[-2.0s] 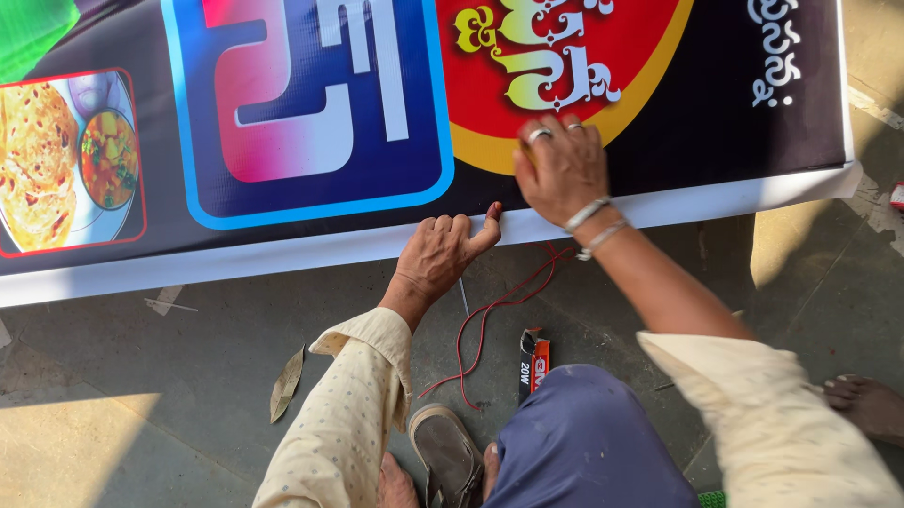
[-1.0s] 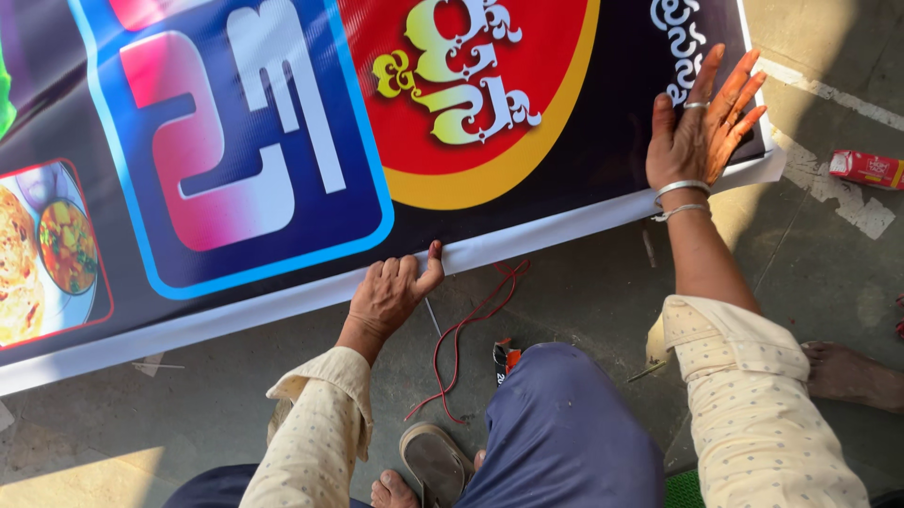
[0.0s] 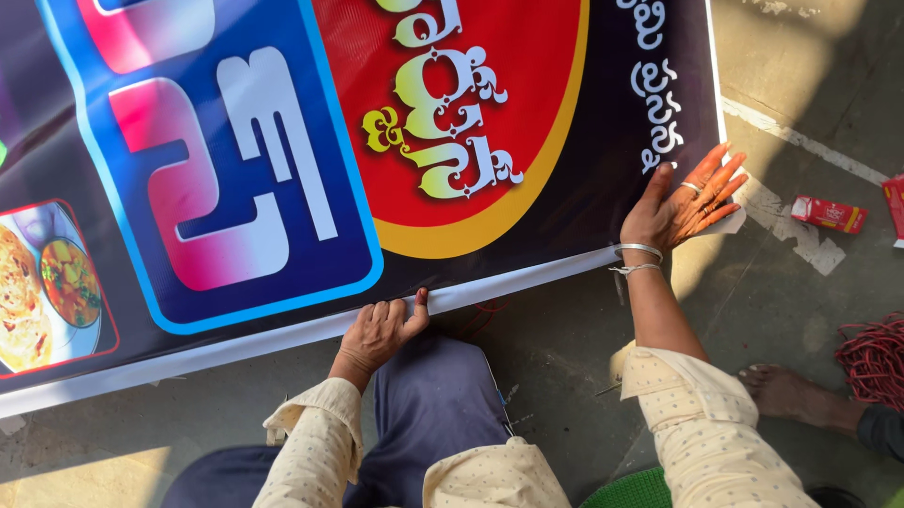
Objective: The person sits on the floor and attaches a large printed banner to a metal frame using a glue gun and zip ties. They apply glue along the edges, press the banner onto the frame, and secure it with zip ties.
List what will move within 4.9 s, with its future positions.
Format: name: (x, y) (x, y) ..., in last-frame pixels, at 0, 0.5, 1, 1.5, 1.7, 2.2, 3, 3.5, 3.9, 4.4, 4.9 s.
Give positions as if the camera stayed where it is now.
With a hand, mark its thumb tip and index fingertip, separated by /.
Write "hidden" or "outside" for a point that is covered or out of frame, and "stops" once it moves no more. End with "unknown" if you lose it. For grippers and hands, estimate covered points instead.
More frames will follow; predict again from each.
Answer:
large printed vinyl banner: (353, 162) (338, 153) (341, 165) (367, 173) (367, 172) (371, 177) (378, 191) (363, 197) (362, 195) (368, 188) (376, 183)
left hand: (397, 308)/(425, 293) (397, 308)/(424, 292) (402, 307)/(426, 291) (409, 301)/(431, 291) (411, 302)/(431, 291) (414, 301)/(432, 290) (423, 310)/(421, 310) (339, 325)/(335, 325) (346, 320)/(339, 331) stops
right hand: (666, 157)/(731, 140) (647, 158)/(706, 133) (639, 159)/(692, 130) (506, 209)/(529, 160) (449, 294)/(454, 246) (487, 455)/(481, 431) (386, 240)/(401, 188) (370, 268)/(369, 214) (370, 275)/(366, 219) (371, 253)/(377, 198) (336, 257)/(338, 206)

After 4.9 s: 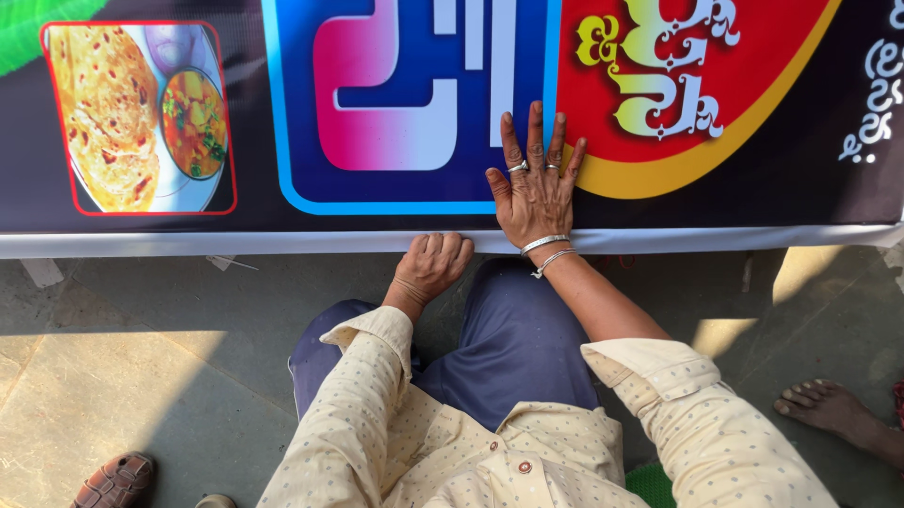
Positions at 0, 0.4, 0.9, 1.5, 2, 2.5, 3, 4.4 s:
large printed vinyl banner: (445, 124) (426, 111) (446, 130) stops
left hand: (460, 240)/(452, 249) (461, 248)/(454, 250) (472, 165)/(447, 132) (474, 185)/(450, 149) (456, 183)/(438, 147) (461, 187)/(443, 150) (471, 177)/(458, 136) (188, 236)/(170, 188)
right hand: (487, 171)/(507, 116) (465, 202)/(463, 151) (476, 194)/(469, 141) (483, 175)/(505, 119) (670, 155)/(719, 109) (715, 156)/(769, 110) (484, 157)/(503, 108) (442, 158)/(460, 108)

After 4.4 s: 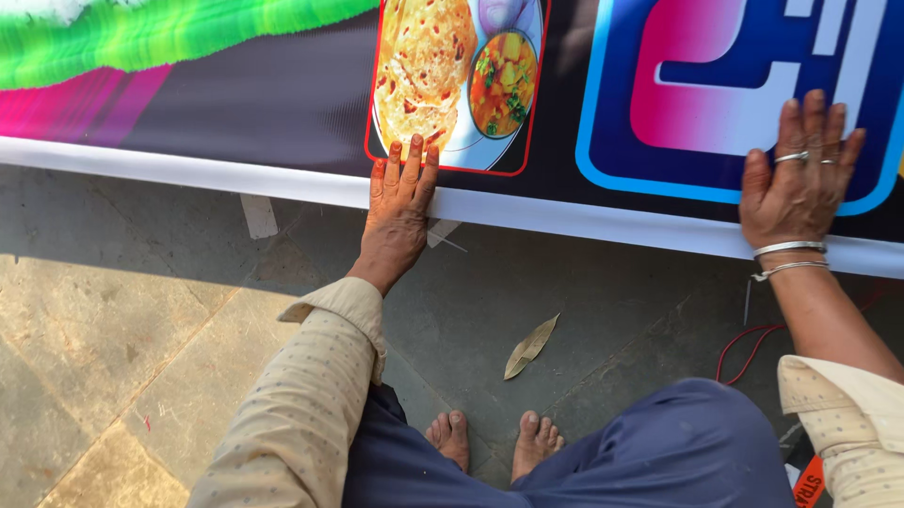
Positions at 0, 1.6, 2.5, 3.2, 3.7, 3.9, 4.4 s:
large printed vinyl banner: (494, 110) (420, 39) (416, 72) (458, 87) (497, 92) (502, 93) (457, 103)
small white glue bottle: hidden hidden (478, 190) (632, 208) (769, 234) (819, 253) (685, 157)
left hand: (419, 205)/(431, 151) (414, 162)/(404, 168) (428, 151)/(418, 161) (425, 151)/(416, 161) (424, 154)/(414, 162) (425, 155)/(413, 164) (417, 182)/(421, 182)

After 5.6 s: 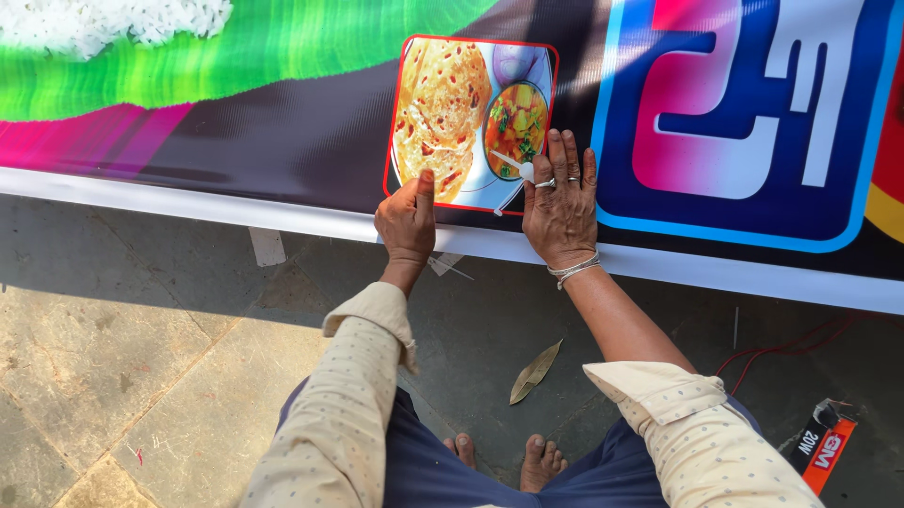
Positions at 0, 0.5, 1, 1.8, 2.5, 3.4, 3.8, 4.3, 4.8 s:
large printed vinyl banner: (473, 124) outside stops
small white glue bottle: (527, 171) (530, 168) (565, 165) (692, 181) (690, 182) (705, 179) (710, 173) stops
left hand: (438, 178)/(430, 207) (493, 166)/(461, 136) (500, 173)/(474, 136) (513, 184)/(480, 140) (512, 189)/(479, 148) (509, 192)/(483, 148) (511, 187)/(487, 143) (511, 187)/(496, 145) (509, 194)/(503, 147)
right hand: (526, 178)/(533, 150) (526, 174)/(539, 142) (561, 168)/(572, 142) (681, 183)/(699, 165) (678, 184)/(695, 167) (686, 172)/(714, 154) (694, 167)/(723, 144) stops

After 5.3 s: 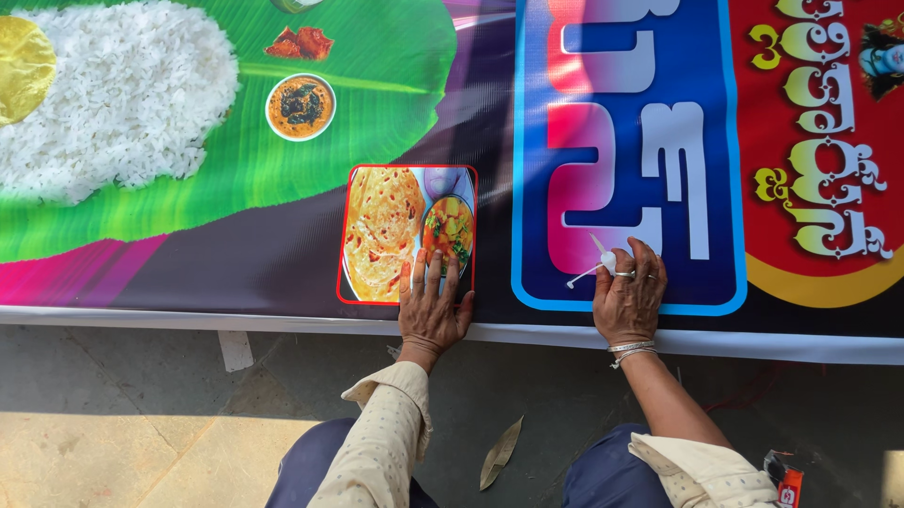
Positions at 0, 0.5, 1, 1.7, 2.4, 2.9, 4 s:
small white glue bottle: (607, 260) (614, 258) (497, 260) (508, 257) (468, 259) (383, 253) (407, 284)
left hand: (469, 293)/(452, 254) (464, 296)/(458, 259) (465, 298)/(454, 259) (481, 299)/(457, 262) (374, 294)/(348, 258) (279, 278)/(244, 248) (138, 292)/(110, 275)
right hand: (596, 256)/(613, 238) (596, 249)/(614, 234) (482, 254)/(498, 236) (497, 259)/(515, 247) (453, 252)/(468, 238) (376, 252)/(385, 235) (394, 286)/(412, 270)

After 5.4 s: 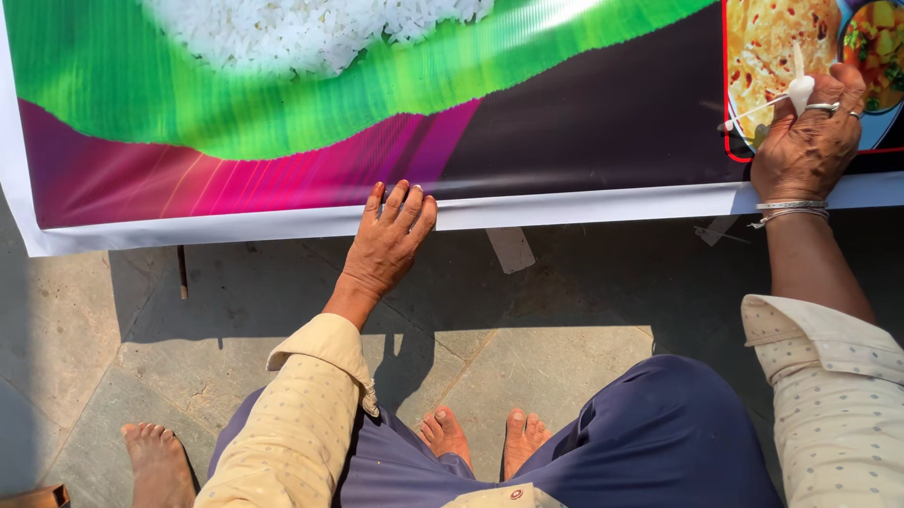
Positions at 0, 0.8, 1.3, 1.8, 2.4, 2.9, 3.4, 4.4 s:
large printed vinyl banner: (438, 113) (441, 89) (437, 98) (444, 102) (468, 99) (470, 107) (459, 111) (443, 109)
small white glue bottle: (801, 90) (546, 201) (481, 204) (591, 197) (751, 200) (832, 233) (628, 108) (529, 125)
left hand: (418, 225)/(435, 196) (430, 170)/(424, 179) (436, 166)/(431, 176) (434, 164)/(430, 174) (435, 167)/(421, 178) (427, 207)/(426, 196) (434, 214)/(435, 224) (463, 197)/(433, 228)
right hand: (797, 101)/(817, 79) (534, 214)/(541, 186) (465, 217)/(474, 189) (573, 205)/(586, 184) (727, 201)/(752, 187) (821, 220)/(848, 218) (614, 121)/(630, 99) (524, 124)/(531, 94)

